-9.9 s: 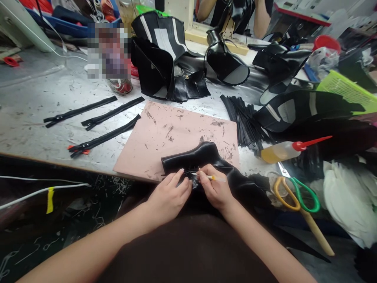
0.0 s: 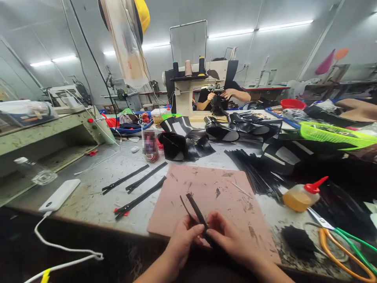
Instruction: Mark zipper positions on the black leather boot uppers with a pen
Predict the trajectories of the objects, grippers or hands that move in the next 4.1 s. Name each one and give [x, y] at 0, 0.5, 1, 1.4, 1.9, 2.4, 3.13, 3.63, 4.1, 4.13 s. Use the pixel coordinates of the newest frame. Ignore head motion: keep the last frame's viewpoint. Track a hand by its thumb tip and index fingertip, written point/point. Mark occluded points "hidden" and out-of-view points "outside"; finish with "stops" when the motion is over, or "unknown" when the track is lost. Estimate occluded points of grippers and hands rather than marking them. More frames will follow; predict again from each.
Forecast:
black zipper: [204, 226] [204, 231] [210, 227] [211, 227] [214, 227] [217, 228] stops
black leather boot upper with gold buckle: [184, 146] [184, 146] [184, 146] [184, 146] [184, 146] [187, 149] [217, 140] [209, 183] [205, 187] [205, 186]
left hand: [204, 224]/[200, 221] [193, 211]/[191, 212] [191, 221]/[185, 223] [199, 221]/[199, 226] [187, 178]/[184, 176] [195, 139]/[193, 140] [191, 131]/[199, 124] [188, 161]/[185, 157] [193, 198]/[194, 195] [191, 198]/[192, 197]
right hand: [205, 231]/[208, 225] [205, 240]/[196, 229] [225, 227]/[214, 222] [227, 230]/[218, 233] [230, 225]/[220, 222] [247, 181]/[244, 178] [247, 169]/[239, 164] [209, 194]/[212, 198] [202, 202]/[204, 207] [203, 202]/[205, 210]

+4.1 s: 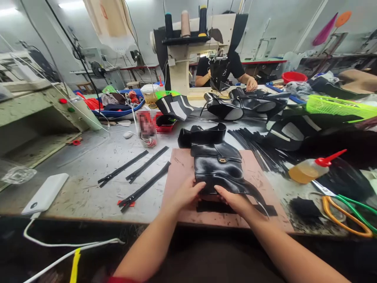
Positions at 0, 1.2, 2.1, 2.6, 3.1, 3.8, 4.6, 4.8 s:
black zipper: [231, 208] [226, 208] [231, 209] [233, 207] [228, 205] [227, 204] [225, 204] [224, 201]
black leather boot upper with gold buckle: [219, 169] [223, 174] [223, 175] [226, 177] [225, 177] [225, 174] stops
left hand: [202, 182]/[201, 180] [202, 219]/[208, 207] [206, 218]/[207, 211] [218, 218]/[214, 201] [234, 240]/[233, 207] [247, 243]/[241, 210] [263, 243]/[252, 212] [262, 236]/[257, 208]
right hand: [216, 185]/[218, 193] [220, 196]/[220, 205] unknown

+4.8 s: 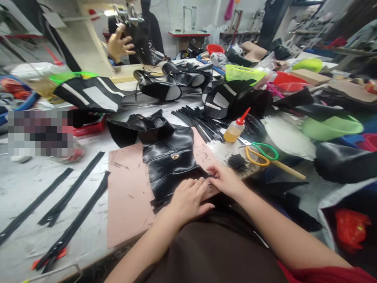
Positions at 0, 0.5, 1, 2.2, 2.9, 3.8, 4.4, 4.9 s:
scissors with orange and green handles: [257, 151] [257, 151] [259, 148] [231, 204] [250, 180] [248, 150] stops
left hand: [214, 208]/[206, 185] [215, 211]/[207, 188] [212, 202]/[206, 185] [208, 194]/[206, 182] [207, 192]/[205, 179] [207, 186]/[206, 179] [210, 184]/[211, 187] [207, 184]/[209, 188]
right hand: [211, 179]/[207, 173] [215, 190]/[210, 183] [264, 152]/[258, 140] [221, 203]/[222, 207] [252, 185]/[255, 166] [211, 182]/[210, 185] [212, 183]/[211, 184] [233, 182]/[235, 179]

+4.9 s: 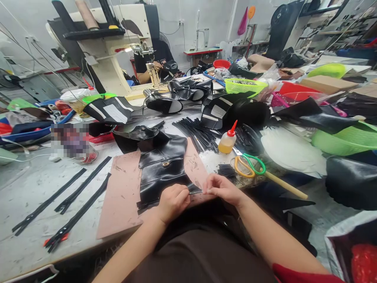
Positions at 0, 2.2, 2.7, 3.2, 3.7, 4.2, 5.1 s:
black zipper: [165, 198] [135, 165] [134, 161] [156, 196] [154, 201] [160, 189] [158, 206]
black leather boot upper with gold buckle: [163, 170] [149, 166] [148, 162] [161, 198] [161, 205] [167, 196] [172, 193]
left hand: [187, 193]/[189, 197] [119, 177]/[124, 175] [120, 178]/[122, 176] [134, 198]/[135, 197] [140, 202]/[141, 201] [145, 202]/[137, 206] [152, 213]/[154, 218]
right hand: [207, 193]/[212, 190] [179, 188]/[160, 183] [169, 167]/[154, 172] [179, 216]/[166, 213] [167, 209]/[163, 210] [162, 225]/[165, 222] [159, 221]/[164, 220]

